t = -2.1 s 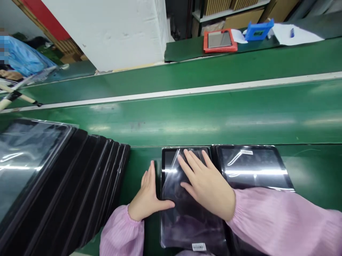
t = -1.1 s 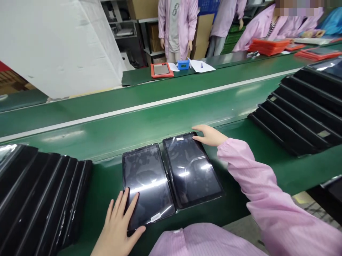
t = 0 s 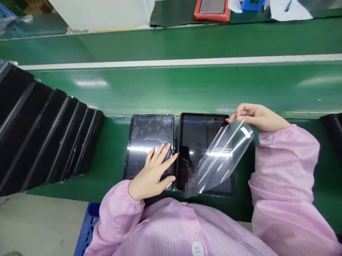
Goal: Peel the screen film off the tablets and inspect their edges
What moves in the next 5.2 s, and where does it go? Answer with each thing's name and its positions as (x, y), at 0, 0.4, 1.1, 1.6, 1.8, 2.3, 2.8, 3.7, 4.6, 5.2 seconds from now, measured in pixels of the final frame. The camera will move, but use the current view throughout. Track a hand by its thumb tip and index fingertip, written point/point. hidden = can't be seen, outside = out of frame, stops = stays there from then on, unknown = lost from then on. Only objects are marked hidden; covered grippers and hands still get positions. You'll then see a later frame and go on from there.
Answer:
black tablet: (206, 154) (206, 154) (206, 154) (206, 154) (206, 154) (206, 154) (206, 154) (198, 161) (147, 154) (147, 145)
clear screen film with label: (223, 156) (229, 162) (194, 155) (187, 152) (185, 151) (177, 147) (201, 157) (197, 157) (150, 150) (154, 140)
left hand: (171, 176)/(178, 154) (172, 169)/(176, 154) (176, 178)/(177, 153) (172, 172)/(169, 156) (172, 174)/(173, 152) (173, 176)/(172, 151) (174, 177)/(172, 152) (175, 168)/(167, 145) (127, 146)/(126, 135) (122, 164)/(123, 153)
right hand: (234, 116)/(237, 118) (232, 114)/(235, 116) (211, 108)/(206, 100) unknown

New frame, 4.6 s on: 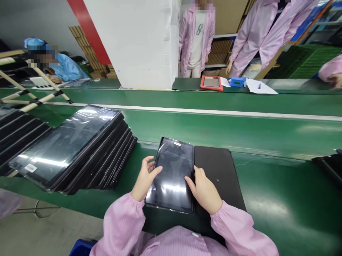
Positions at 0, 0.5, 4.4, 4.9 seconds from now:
black tablet: (172, 174) (181, 166) (177, 150) (181, 150)
black tablet: (175, 169) (179, 167) (186, 152) (190, 152)
clear screen film with label: (172, 173) (181, 162) (175, 151) (178, 150)
left hand: (161, 164)/(156, 157) (167, 173)/(163, 168) (172, 138)/(178, 148) unknown
right hand: (188, 176)/(191, 168) (191, 175)/(190, 169) (187, 171)/(185, 159) (195, 167)/(191, 161)

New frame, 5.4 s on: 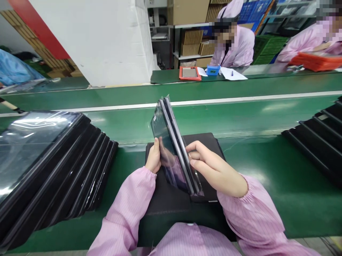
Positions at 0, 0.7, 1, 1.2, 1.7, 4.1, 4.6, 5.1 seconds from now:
black tablet: (172, 148) (172, 149) (173, 150) (172, 152) (173, 152) (175, 169) (173, 159) (182, 169)
black tablet: (183, 146) (183, 148) (184, 149) (184, 151) (184, 151) (187, 169) (187, 157) (192, 169)
clear screen film with label: (168, 148) (168, 149) (168, 150) (169, 152) (169, 153) (171, 169) (170, 159) (178, 167)
right hand: (191, 159)/(187, 157) (192, 164)/(189, 160) (196, 172)/(187, 161) (194, 173)/(188, 164) (194, 171)/(187, 164) (200, 194)/(192, 187) (198, 171)/(187, 145) (192, 165)/(191, 114)

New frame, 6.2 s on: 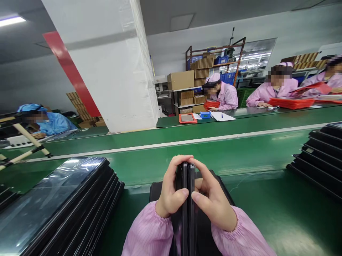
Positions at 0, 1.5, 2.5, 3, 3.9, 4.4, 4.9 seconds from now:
black tablet: (184, 210) (186, 215) (193, 209) (191, 215) (191, 197) (190, 201) (187, 197)
black tablet: (192, 211) (195, 216) (204, 212) (210, 217) (202, 190) (201, 194) (200, 195)
clear screen film with label: hidden hidden hidden (187, 213) (187, 199) (186, 204) (182, 201)
left hand: (190, 189)/(191, 159) (196, 203)/(194, 167) (200, 193)/(194, 166) unknown
right hand: (187, 193)/(183, 159) (194, 207)/(185, 161) (200, 193)/(194, 174) (193, 210)/(196, 183) (198, 233)/(189, 167) (202, 250)/(189, 171) outside/(186, 175)

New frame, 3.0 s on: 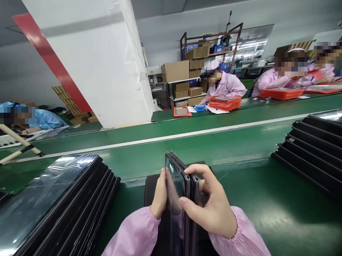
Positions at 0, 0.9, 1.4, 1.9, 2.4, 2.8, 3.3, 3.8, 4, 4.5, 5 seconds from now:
black tablet: (178, 203) (181, 187) (180, 190) (177, 187) (179, 189) (178, 191) (178, 194) (176, 200) (177, 206) (177, 215) (178, 217)
black tablet: (194, 203) (191, 180) (190, 184) (189, 184) (191, 187) (190, 188) (191, 190) (189, 198) (189, 203) (190, 212) (194, 212)
clear screen film with label: (174, 201) (177, 189) (176, 193) (173, 190) (175, 191) (173, 193) (174, 197) (171, 201) (171, 206) (171, 214) (173, 216)
right hand: (181, 198)/(184, 174) (185, 216)/(180, 159) (187, 230)/(179, 163) (189, 236)/(176, 167) (197, 246)/(179, 168) outside/(178, 168) (184, 209)/(175, 170) (182, 222)/(173, 173) (180, 220)/(172, 174) (184, 225)/(170, 177) (187, 212)/(174, 173)

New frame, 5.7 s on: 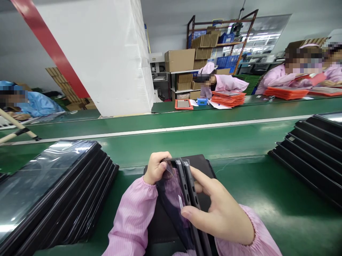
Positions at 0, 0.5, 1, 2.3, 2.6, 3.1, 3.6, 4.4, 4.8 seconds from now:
black tablet: (179, 206) (180, 204) (166, 191) (155, 175) (154, 178) (152, 183) (153, 189) stops
black tablet: (195, 203) (197, 200) (184, 190) (162, 173) (160, 176) (157, 180) (158, 186) (161, 186) (162, 187)
clear screen film with label: (174, 205) (176, 204) (162, 191) (152, 178) (151, 184) (150, 191) (150, 196) (151, 190) (151, 191)
right hand: (180, 206)/(173, 163) (183, 203)/(174, 165) (169, 218)/(167, 166) (173, 224)/(169, 204) (170, 232)/(163, 205) (169, 227)/(154, 175) (170, 226)/(156, 175) (152, 211)/(152, 174) (154, 208)/(153, 182)

